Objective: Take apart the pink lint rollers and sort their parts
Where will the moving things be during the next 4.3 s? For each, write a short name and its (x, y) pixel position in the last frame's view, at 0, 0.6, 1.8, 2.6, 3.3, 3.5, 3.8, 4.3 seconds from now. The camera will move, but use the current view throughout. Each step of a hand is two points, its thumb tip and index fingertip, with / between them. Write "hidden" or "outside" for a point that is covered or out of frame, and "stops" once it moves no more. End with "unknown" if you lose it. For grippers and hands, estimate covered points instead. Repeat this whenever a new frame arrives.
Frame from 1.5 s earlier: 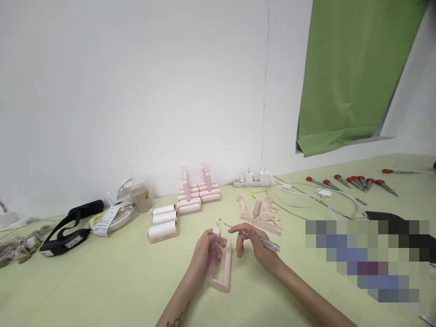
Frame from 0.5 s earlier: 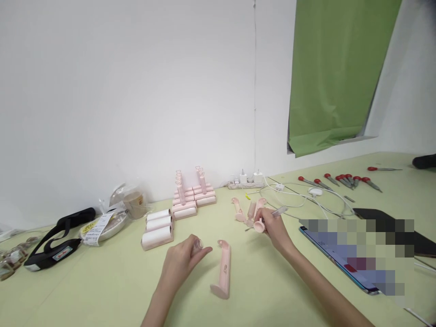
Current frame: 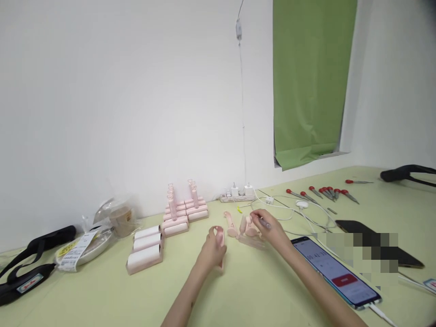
clear-handled screwdriver: (262, 222) (266, 221) (221, 232) (222, 267) (233, 265) (227, 277) (219, 291) (231, 279)
pink roller frame 1: (221, 247) (228, 223) hidden hidden hidden hidden hidden hidden
pink roller frame 2: (175, 223) (175, 223) (207, 245) (189, 278) (209, 295) (201, 296) (195, 302) (195, 299)
clear roller handle 2: (172, 209) (172, 209) (203, 237) (206, 285) (233, 298) (224, 300) (221, 310) (219, 314)
pink heart-loop cap 2: hidden hidden (199, 225) (218, 300) (256, 309) (248, 313) (245, 324) outside
white lint roll 1: (176, 230) (176, 230) (206, 254) (183, 281) (198, 286) (192, 284) (188, 276) (188, 269)
translucent roller cover 1: (176, 233) (176, 233) (208, 257) (199, 253) stops
left hand: (223, 246)/(217, 229) (249, 214)/(243, 211) (205, 256)/(200, 238) (190, 257)/(201, 268) (206, 277)/(207, 260) (207, 270)/(205, 267) (200, 269)/(195, 262) (198, 267)/(194, 260)
right hand: (252, 218)/(250, 221) (258, 217)/(257, 217) (209, 246)/(209, 226) (215, 286)/(198, 269) (217, 260)/(211, 268) (217, 274)/(211, 282) (210, 282)/(211, 290) (213, 269)/(212, 283)

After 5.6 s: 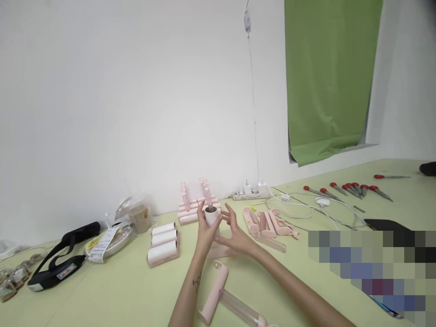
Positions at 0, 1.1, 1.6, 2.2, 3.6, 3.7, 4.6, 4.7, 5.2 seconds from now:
clear-handled screwdriver: hidden (254, 215) (240, 287) (249, 281) (282, 254) (284, 257) (273, 204) (269, 202) (271, 195)
pink roller frame 2: (213, 294) (213, 294) (216, 294) (217, 282) (235, 215) (235, 215) (235, 215) (235, 215) hidden
clear roller handle 2: (239, 309) (239, 309) (241, 311) (237, 278) (228, 293) (230, 295) (221, 240) (232, 229) (231, 211)
pink heart-loop cap 2: (263, 322) (263, 322) outside hidden (257, 236) (258, 239) hidden hidden hidden
white lint roll 1: (212, 216) (223, 244) (168, 270) (161, 265) stops
translucent roller cover 1: (219, 252) (225, 252) (170, 281) (163, 275) stops
left hand: (219, 215)/(206, 202) (228, 247)/(226, 232) (170, 276)/(173, 258) (232, 267)/(225, 260) (241, 284)/(242, 281) (242, 283)/(246, 280) (221, 246)/(220, 241) (233, 234)/(230, 230) (235, 214)/(231, 211)
right hand: (216, 235)/(225, 204) (252, 208)/(247, 207) (236, 321)/(249, 303) (236, 283)/(240, 280) (270, 242)/(280, 261) (271, 244)/(281, 263) (266, 202)/(266, 213) (262, 198)/(264, 204) (263, 197)/(268, 206)

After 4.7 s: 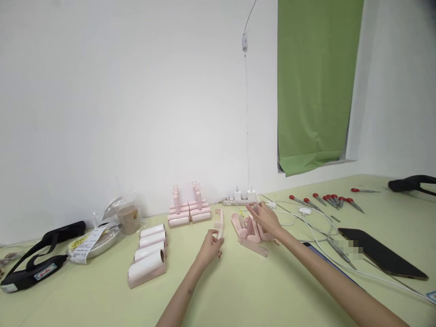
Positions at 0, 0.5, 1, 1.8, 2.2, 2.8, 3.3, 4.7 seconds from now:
clear-handled screwdriver: (255, 209) (258, 203) (250, 201) (243, 221) (238, 237) (251, 243) (239, 262) (229, 286)
clear roller handle 2: (219, 233) (221, 216) hidden hidden hidden hidden hidden hidden
pink roller frame 3: (200, 212) (200, 212) (200, 212) (208, 244) (205, 231) (211, 294) (212, 297) (211, 300)
clear roller handle 3: (198, 199) (198, 199) (198, 199) (206, 226) (223, 229) (234, 297) (235, 295) (235, 305)
pink heart-loop cap 3: hidden (197, 190) (197, 190) (206, 209) (242, 226) (261, 304) (258, 300) hidden
white lint roll 2: (201, 217) (201, 217) (201, 217) (209, 253) (204, 236) (200, 292) (202, 290) (197, 281)
translucent roller cover 2: hidden (201, 221) (201, 221) (204, 260) (201, 249) stops
left hand: (220, 239)/(218, 235) (224, 220)/(221, 217) (229, 226)/(226, 224) (204, 257)/(191, 236) (194, 246)/(178, 232) (212, 270)/(208, 272) (215, 269)/(211, 270) (206, 266)/(200, 263)
right hand: (249, 205)/(251, 210) (250, 204)/(255, 213) (246, 192)/(244, 200) (207, 225)/(207, 223) (224, 233)/(223, 228) (243, 230)/(237, 242) (222, 260)/(226, 263) (219, 276)/(223, 281)

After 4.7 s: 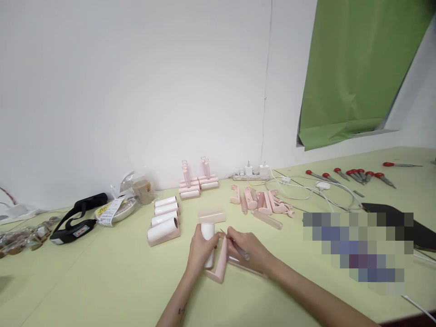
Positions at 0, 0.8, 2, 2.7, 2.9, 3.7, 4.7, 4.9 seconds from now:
clear-handled screwdriver: (239, 250) (246, 241) (236, 208) hidden hidden (254, 208) (238, 242) (236, 253)
pink roller frame 3: (221, 260) (223, 261) (223, 261) (223, 261) (223, 261) (223, 261) (213, 241) (210, 254)
clear roller handle 3: (244, 265) (247, 267) (247, 267) (247, 267) (247, 267) (247, 267) (226, 241) (225, 254)
pink heart-loop cap 3: hidden (274, 278) (274, 278) (274, 278) (274, 278) (274, 278) (267, 271) (265, 269)
white lint roll 2: (208, 244) (207, 233) (207, 211) (204, 192) (201, 190) (205, 217) (160, 228) (160, 228)
translucent roller cover 2: (212, 217) (212, 217) (212, 217) (212, 217) (212, 217) (208, 225) (162, 235) (162, 235)
left hand: (217, 232)/(211, 230) (215, 235)/(210, 231) (207, 218)/(206, 212) (208, 189)/(205, 186) (205, 185)/(199, 182) (208, 227)/(205, 208) (209, 226)/(210, 228) (220, 241)/(223, 237)
right hand: (229, 241)/(232, 246) (230, 234)/(232, 238) (226, 205)/(229, 208) (208, 209)/(210, 188) (202, 214)/(203, 207) (246, 198)/(242, 199) (232, 246)/(229, 242) (228, 257)/(230, 259)

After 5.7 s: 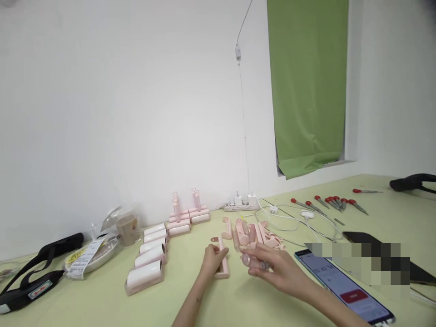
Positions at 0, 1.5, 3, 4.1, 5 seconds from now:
clear-handled screwdriver: (258, 263) hidden hidden hidden (232, 278)
pink roller frame 3: (223, 256) (232, 281) hidden hidden hidden
pink roller frame 4 with heart-loop handle: (178, 224) (178, 224) (179, 227) (195, 291) (211, 310)
white lint roll 3: (179, 231) (179, 231) (181, 234) (183, 288) (197, 305)
translucent roller cover 3: (179, 233) (179, 233) (180, 238) (196, 262) (196, 262)
left hand: (227, 243)/(222, 247) (222, 308)/(218, 316) (215, 254)/(217, 245) (182, 259)/(195, 268) (212, 284)/(208, 276)
right hand: (252, 268)/(242, 253) (219, 255)/(234, 281) (188, 229)/(189, 224) (220, 292)/(211, 281) (218, 278)/(219, 282)

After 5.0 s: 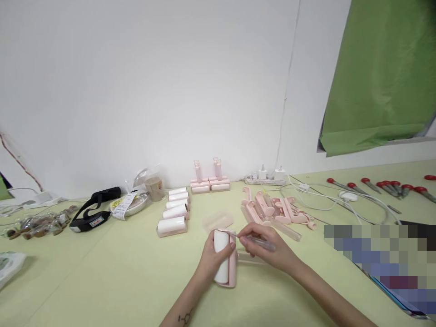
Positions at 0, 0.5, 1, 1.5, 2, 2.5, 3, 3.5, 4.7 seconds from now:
clear-handled screwdriver: (258, 242) (255, 256) (259, 248) (248, 228) (255, 219) (263, 211) (270, 204) (259, 217) (253, 265)
white lint roll 3: (221, 256) (219, 256) (212, 239) (211, 224) (220, 201) (211, 190) (222, 216) (217, 222) (175, 212)
left hand: (233, 243)/(228, 235) (232, 241)/(224, 233) (220, 235)/(213, 228) (216, 225)/(211, 223) (225, 205)/(223, 196) (214, 188)/(202, 180) (226, 215)/(224, 206) (215, 217)/(214, 211) (181, 237)/(174, 218)
right hand: (243, 239)/(243, 242) (240, 249)/(236, 256) (242, 241)/(242, 245) (235, 224)/(235, 226) (216, 192)/(221, 190) (216, 201)/(214, 200) (271, 194)/(266, 189) (257, 208)/(251, 203) (257, 283)/(254, 266)

